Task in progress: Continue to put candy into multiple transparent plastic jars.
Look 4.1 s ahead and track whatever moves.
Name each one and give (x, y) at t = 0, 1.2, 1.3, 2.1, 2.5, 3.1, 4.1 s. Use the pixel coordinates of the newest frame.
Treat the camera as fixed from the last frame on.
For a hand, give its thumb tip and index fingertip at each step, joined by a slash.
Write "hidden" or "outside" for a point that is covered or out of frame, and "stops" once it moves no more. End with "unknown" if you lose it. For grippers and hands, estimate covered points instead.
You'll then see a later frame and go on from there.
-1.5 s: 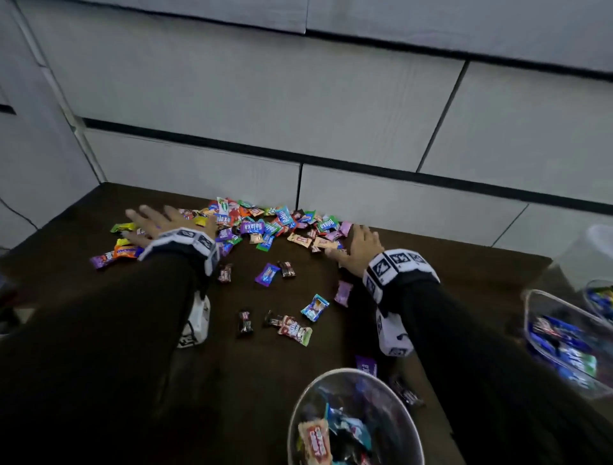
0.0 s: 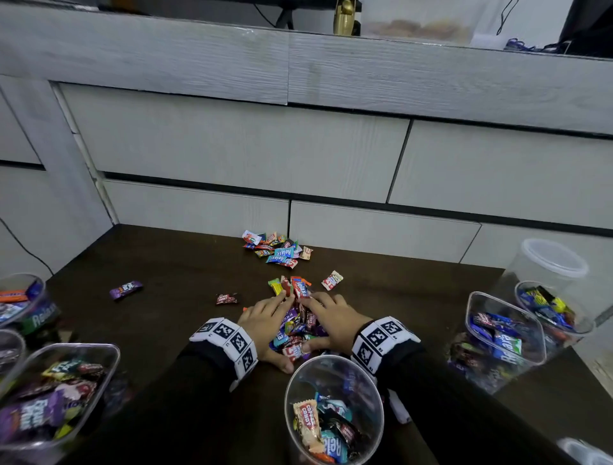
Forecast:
handful of dark wrapped candies: hidden (362, 297) (367, 288) (329, 362) (327, 396) (335, 414) (330, 442)
handful of purple and blue candies: hidden (285, 294) (286, 291) (276, 322) (281, 314) (317, 302) (319, 310)
left hand: (292, 366)/(291, 294) (290, 295)/(283, 285) (292, 290)/(285, 281) (276, 324)/(270, 313) (282, 315)/(279, 304) (328, 297)/(328, 283) (331, 303)/(331, 294)
right hand: (303, 348)/(300, 296) (351, 305)/(353, 297) (352, 295)/(356, 288) (305, 365)/(297, 348) (317, 390)/(316, 392) (309, 415)/(305, 402) (331, 423)/(347, 340)

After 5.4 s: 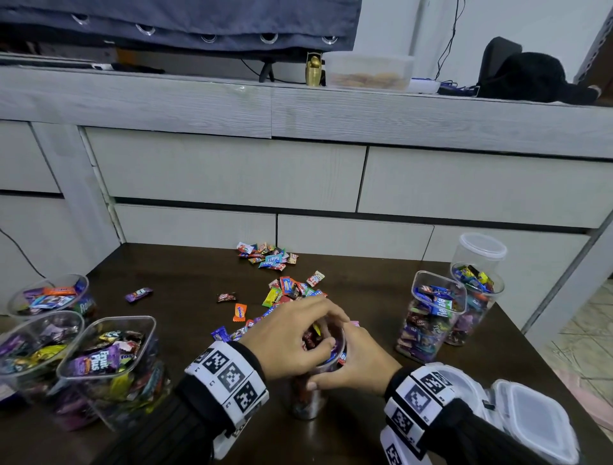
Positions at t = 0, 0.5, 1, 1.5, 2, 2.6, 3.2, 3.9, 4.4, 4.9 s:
round clear plastic jar: (311, 369) (311, 362) (307, 358) (306, 357) (305, 358) (306, 358) (306, 358) (302, 360) (304, 358) (298, 358)
small handful of wrapped candies: hidden hidden hidden hidden hidden hidden (354, 295) (297, 332) (306, 337) hidden
left hand: (330, 339)/(347, 319) (337, 342)/(333, 293) (317, 379)/(312, 300) (318, 376)/(312, 309) (314, 376)/(311, 312) (315, 376)/(312, 313) (313, 376)/(311, 313) (314, 374)/(313, 308) (315, 377)/(310, 317) (314, 381)/(312, 329)
right hand: (303, 378)/(308, 311) (305, 385)/(309, 310) (326, 349)/(347, 307) (320, 348)/(318, 330) (329, 350)/(331, 338) (350, 365)/(338, 358) (352, 301)/(343, 295) (297, 334)/(286, 337) (313, 314)/(292, 314) (275, 337)/(291, 300)

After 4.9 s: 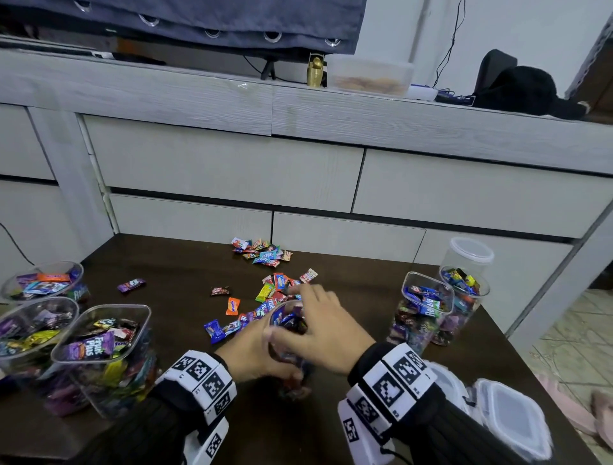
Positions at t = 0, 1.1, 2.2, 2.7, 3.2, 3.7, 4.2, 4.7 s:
round clear plastic jar: (290, 350) (392, 280) (498, 333) (507, 329) stops
round clear plastic jar: (464, 261) (464, 261) (464, 261) (464, 261) (458, 256) (411, 236) (320, 328) (304, 368)
round clip-on plastic lid: (471, 250) (471, 250) (471, 250) (471, 250) (462, 244) (421, 215) (327, 297) (310, 340)
left hand: (304, 374)/(304, 324) (278, 386)/(281, 348) (312, 380)/(303, 341) (307, 362)/(301, 340) (305, 365)/(300, 340) (302, 365)/(300, 339) (307, 375)/(296, 307) (312, 397)/(315, 331)
right hand: (269, 330)/(285, 294) (384, 272)/(394, 228) (480, 319)/(504, 287) (465, 249)/(493, 236) (457, 262)/(464, 245) (413, 238)/(421, 202) (328, 330)/(307, 273) (301, 348)/(294, 300)

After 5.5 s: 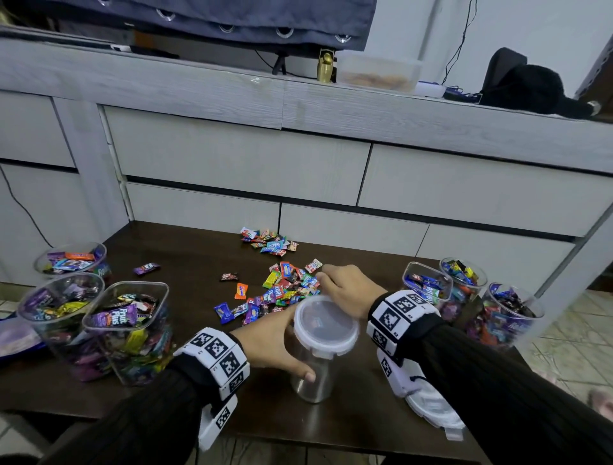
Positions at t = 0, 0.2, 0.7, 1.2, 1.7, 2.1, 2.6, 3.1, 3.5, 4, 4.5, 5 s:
round clear plastic jar: (320, 352) (321, 350) (320, 343) (307, 334) (309, 335) (306, 338) (312, 334) (312, 339) stops
round clip-on plastic lid: (327, 325) (327, 325) (327, 316) (314, 307) (315, 307) (304, 305) (361, 275) (423, 375) (420, 370) (445, 362) stops
left hand: (316, 375)/(320, 307) (317, 369)/(325, 306) (328, 362)/(320, 291) (317, 346)/(313, 285) (317, 349)/(318, 292) (320, 342)/(322, 296) (318, 351)/(317, 296) (321, 360)/(319, 299) (315, 361)/(318, 300) (272, 304)/(243, 281) (284, 307)/(261, 271) (279, 291)/(280, 270)
right hand: (318, 271)/(327, 288) (310, 268)/(323, 289) (323, 272)/(336, 298) (310, 293)/(315, 296) (333, 271)/(338, 292) (284, 323)/(291, 282) (341, 290)/(344, 252) (405, 399)/(406, 345) (404, 370)/(424, 362) (311, 326)/(335, 285) (289, 312)/(301, 263) (281, 296)/(283, 273)

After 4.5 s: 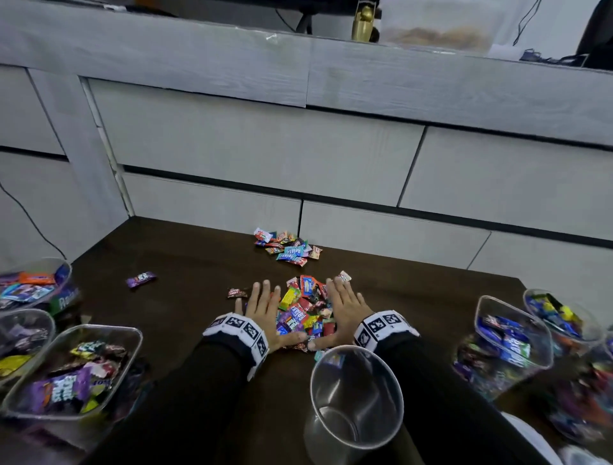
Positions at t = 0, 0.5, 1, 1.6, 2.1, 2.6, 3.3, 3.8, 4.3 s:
handful of mixed wrapped candies: hidden (307, 309) (308, 304) (350, 292) (365, 311) (352, 371) outside stops
handful of purple and green candies: hidden (293, 304) (285, 306) (282, 313) (283, 309) (304, 282) (339, 292) (368, 343) (376, 390)
left hand: (304, 334)/(276, 285) (298, 314)/(299, 286) (289, 313)/(288, 296) (280, 321)/(274, 300) (278, 318)/(274, 297) (300, 287)/(298, 264) (332, 288)/(340, 271) (361, 335)/(373, 316) (372, 390)/(391, 363)
right hand: (310, 344)/(326, 278) (299, 322)/(303, 290) (300, 327)/(299, 302) (338, 301)/(338, 293) (342, 317)/(344, 303) (327, 373)/(325, 349) (327, 375)/(337, 371) (395, 317)/(385, 335) (386, 322)/(368, 336)

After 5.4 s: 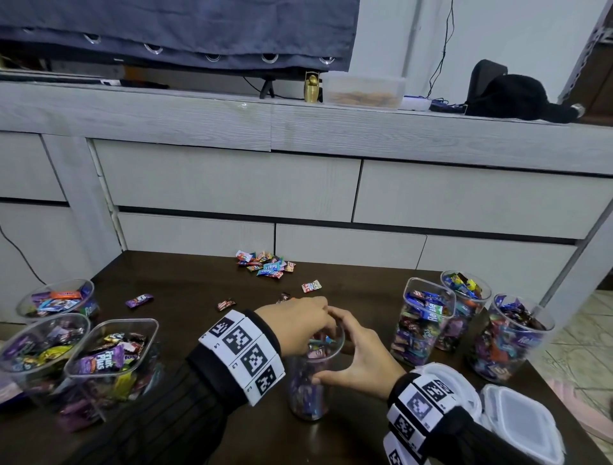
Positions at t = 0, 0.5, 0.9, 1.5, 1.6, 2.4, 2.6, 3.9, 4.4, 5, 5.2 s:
round clear plastic jar: (311, 371) (324, 364) stops
handful of purple and green candies: (319, 345) (309, 385) hidden hidden hidden hidden hidden hidden hidden hidden hidden
small heap of wrapped candies: (265, 265) (265, 265) (265, 265) (265, 265) (265, 265) (265, 259) (265, 264) (267, 288) (272, 290) (278, 290) (280, 295)
left hand: (314, 344)/(337, 329) (297, 294)/(306, 282) (264, 344)/(218, 319) (265, 352)/(232, 304) (266, 349)/(236, 301) (269, 266)/(252, 252) (266, 273)/(258, 255) (227, 273)/(199, 262) (277, 274)/(271, 259) (287, 269)/(284, 258) (290, 273)/(288, 265)
right hand: (312, 379)/(320, 307) (343, 332)/(343, 299) (303, 347)/(340, 309) (295, 334)/(311, 284) (292, 334)/(310, 283) (268, 279)/(272, 254) (264, 282)/(266, 257) (296, 308)/(285, 286) (295, 308)/(283, 287) (297, 313)/(285, 292) (298, 313)/(287, 288)

